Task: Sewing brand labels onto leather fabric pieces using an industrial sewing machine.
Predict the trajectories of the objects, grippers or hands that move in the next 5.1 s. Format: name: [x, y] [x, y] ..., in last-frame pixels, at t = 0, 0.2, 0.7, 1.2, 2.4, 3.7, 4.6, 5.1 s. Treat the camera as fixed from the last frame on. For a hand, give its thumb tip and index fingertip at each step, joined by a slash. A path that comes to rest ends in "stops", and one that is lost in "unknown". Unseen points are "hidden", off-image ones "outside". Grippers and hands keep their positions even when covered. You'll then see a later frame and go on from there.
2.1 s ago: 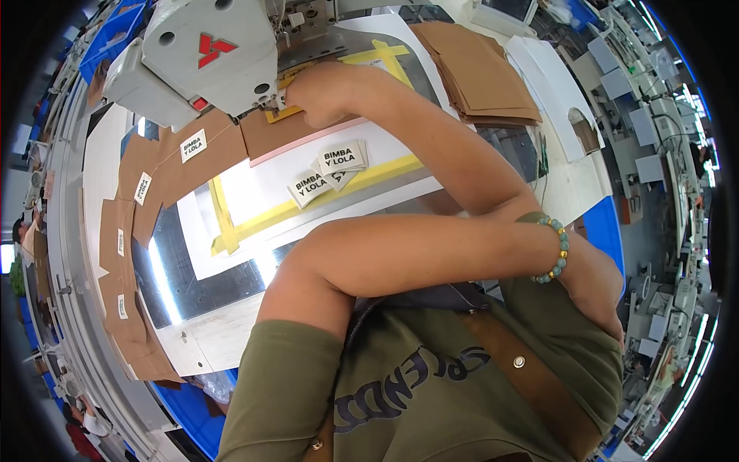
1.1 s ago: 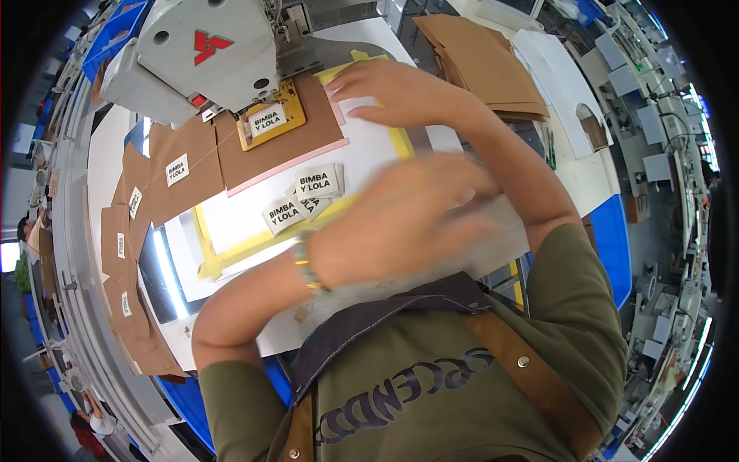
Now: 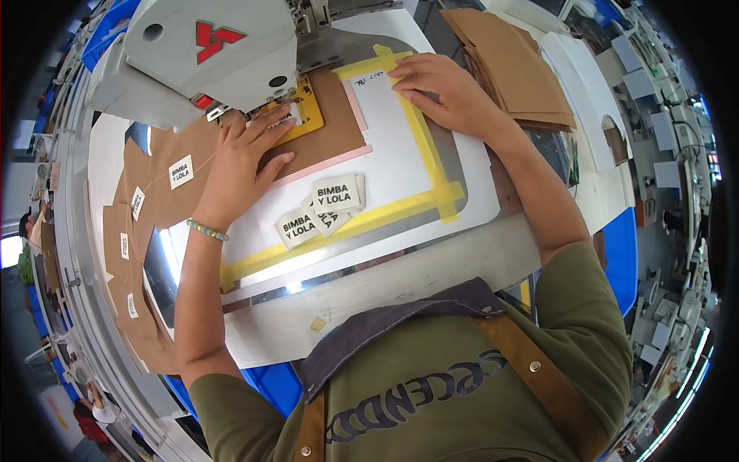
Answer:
brown leather piece: [307, 139] [309, 132] [298, 122] [290, 117] [188, 173] stops
brown leather piece: [510, 67] [510, 67] [510, 67] [510, 67] [491, 51] [504, 55] [506, 46] [543, 17]
brown leather piece with label: [181, 174] [181, 174] [181, 174] [181, 174] [140, 185] stops
white brand label: [285, 117] [284, 112] [276, 107] [276, 107] [182, 178] stops
left hand: [280, 156]/[289, 123] [282, 149]/[290, 116] [255, 152]/[236, 128] [228, 156]/[230, 134] [143, 228]/[141, 200] [628, 395]/[618, 393] [527, 116]/[533, 87] [503, 135]/[502, 95]
right hand: [406, 96]/[398, 90] [407, 96]/[399, 89] [413, 92]/[407, 84] [524, 94]/[521, 78] [497, 76]/[496, 72] [492, 76]/[495, 65] [509, 73]/[506, 44] outside

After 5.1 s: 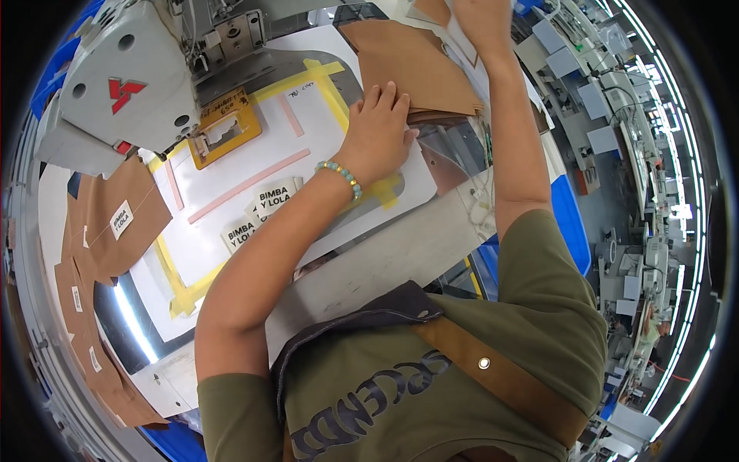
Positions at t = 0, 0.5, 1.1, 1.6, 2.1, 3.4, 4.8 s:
brown leather piece: [432, 9] [296, 96] [243, 158] [239, 154] [238, 151] [226, 159] [220, 170]
left hand: [408, 129]/[402, 91] [239, 193]/[229, 178] [189, 227]/[193, 192] [207, 240]/[194, 200] [216, 244]/[200, 199] [198, 244]/[188, 204] [118, 259]/[113, 221]
right hand: outside [272, 171]/[267, 171] [310, 171]/[293, 135] [314, 168]/[293, 122] unknown

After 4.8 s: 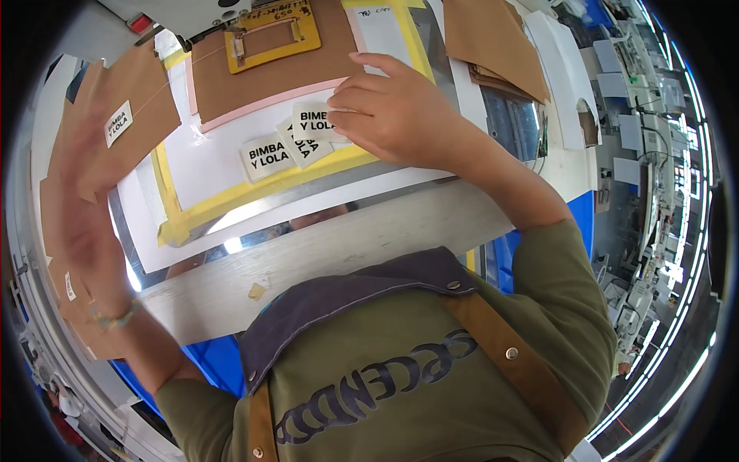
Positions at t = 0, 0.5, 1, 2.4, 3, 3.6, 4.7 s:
white brand label: [318, 121] [323, 119] [294, 63] [277, 39] [273, 42] [269, 42] [276, 26]
small stack of white labels: hidden hidden [325, 85] [371, 108] stops
right hand: [355, 131]/[347, 117] [355, 128]/[348, 118] [340, 70]/[345, 68] [315, 56]/[308, 37] [303, 52]/[272, 52] [304, 51]/[273, 50] [372, 6]/outside

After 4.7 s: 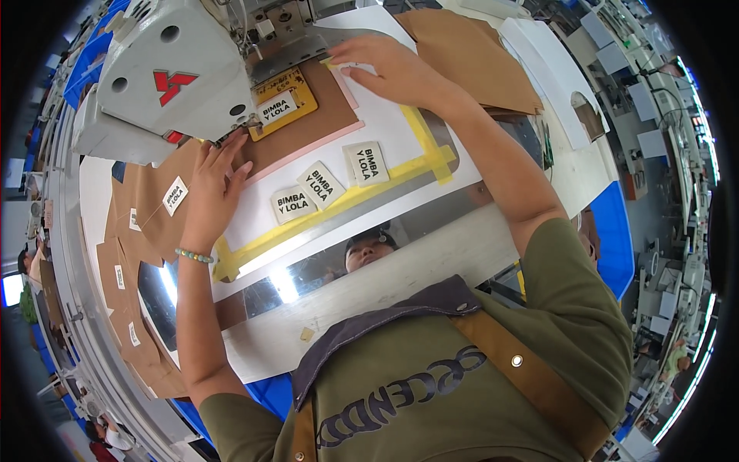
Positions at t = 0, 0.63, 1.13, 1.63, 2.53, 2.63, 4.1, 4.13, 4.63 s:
brown leather piece: [298, 125] [292, 140] [288, 143] [286, 140] [278, 133] [272, 131] [196, 171] [181, 184] [181, 184]
brown leather piece: [471, 60] [471, 60] [471, 60] [471, 60] [456, 51] [455, 54] [385, 75] [370, 78] [303, 137]
white brand label: [276, 110] [263, 128] [261, 129] [261, 126] [252, 122] [252, 122] [192, 171] [182, 184] [182, 184]
left hand: [241, 167]/[244, 137] [260, 157]/[266, 134] [258, 161]/[266, 135] [261, 158]/[265, 130] [231, 182]/[223, 153] [231, 179]/[225, 151] [210, 212]/[218, 183] [229, 209]/[240, 180] [268, 213]/[265, 167]
right hand: [345, 74]/[328, 62] [358, 67]/[350, 60] [356, 69]/[348, 63] [358, 73]/[351, 67] [467, 90]/[460, 70] [463, 97]/[457, 74] [356, 126]/[343, 123] [345, 137]/[333, 135] [347, 138]/[335, 117]

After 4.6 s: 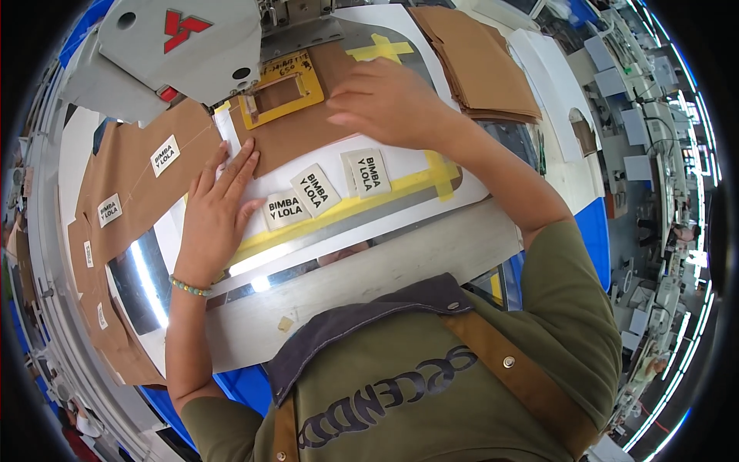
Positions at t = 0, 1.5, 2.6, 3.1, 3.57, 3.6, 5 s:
brown leather piece: [294, 121] [284, 119] [277, 126] stops
white brand label: [314, 189] [314, 189] [314, 189] [314, 189] [314, 175] [312, 174] [278, 99]
left hand: [250, 200]/[252, 150] [241, 205]/[236, 170] [247, 208]/[238, 163] [243, 209]/[234, 167] [278, 230]/[276, 197] [278, 229]/[275, 194] [278, 166]/[273, 122]
right hand: [343, 128]/[333, 104] [373, 169]/[347, 121] [376, 172]/[348, 124] [362, 183]/[343, 148] [340, 193]/[332, 191] [338, 189]/[331, 188] [310, 105]/[301, 102]

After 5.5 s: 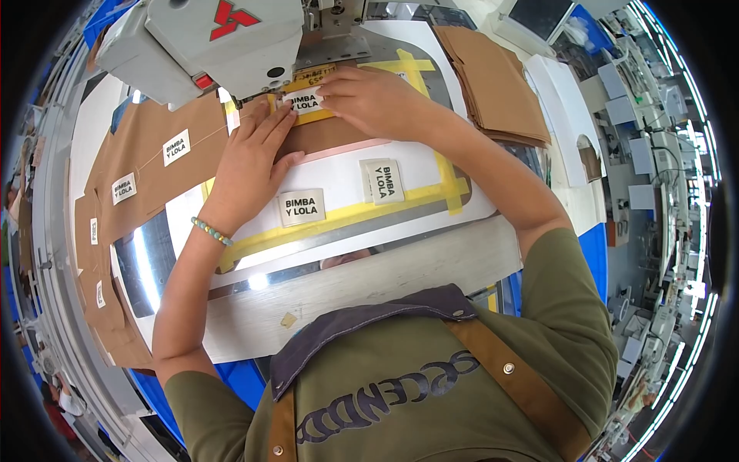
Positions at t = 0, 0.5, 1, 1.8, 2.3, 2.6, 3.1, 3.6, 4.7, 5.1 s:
brown leather piece: [318, 129] [318, 129] [318, 129] [318, 129] [318, 129] [318, 129] [330, 118] [332, 116] [319, 104] [316, 105]
white brand label: [304, 103] [305, 103] [299, 104] [298, 99] [295, 88] [302, 84] [283, 102] [285, 103] [277, 94] [277, 94]
left hand: [293, 156]/[292, 112] [293, 148]/[293, 112] [266, 142]/[267, 118] [247, 150]/[251, 123] [248, 145]/[250, 116] [249, 150]/[253, 117] [269, 139]/[275, 108] [281, 137]/[288, 111] [255, 138]/[246, 109] [233, 141]/[235, 117]
right hand: [340, 113]/[328, 103] [334, 112]/[325, 102] [335, 109]/[301, 109] [330, 109]/[302, 103] [322, 109]/[300, 99] [391, 76]/[375, 57] [401, 67]/[392, 53] [406, 68]/[399, 59] [395, 76]/[387, 66] [430, 74]/[418, 58]

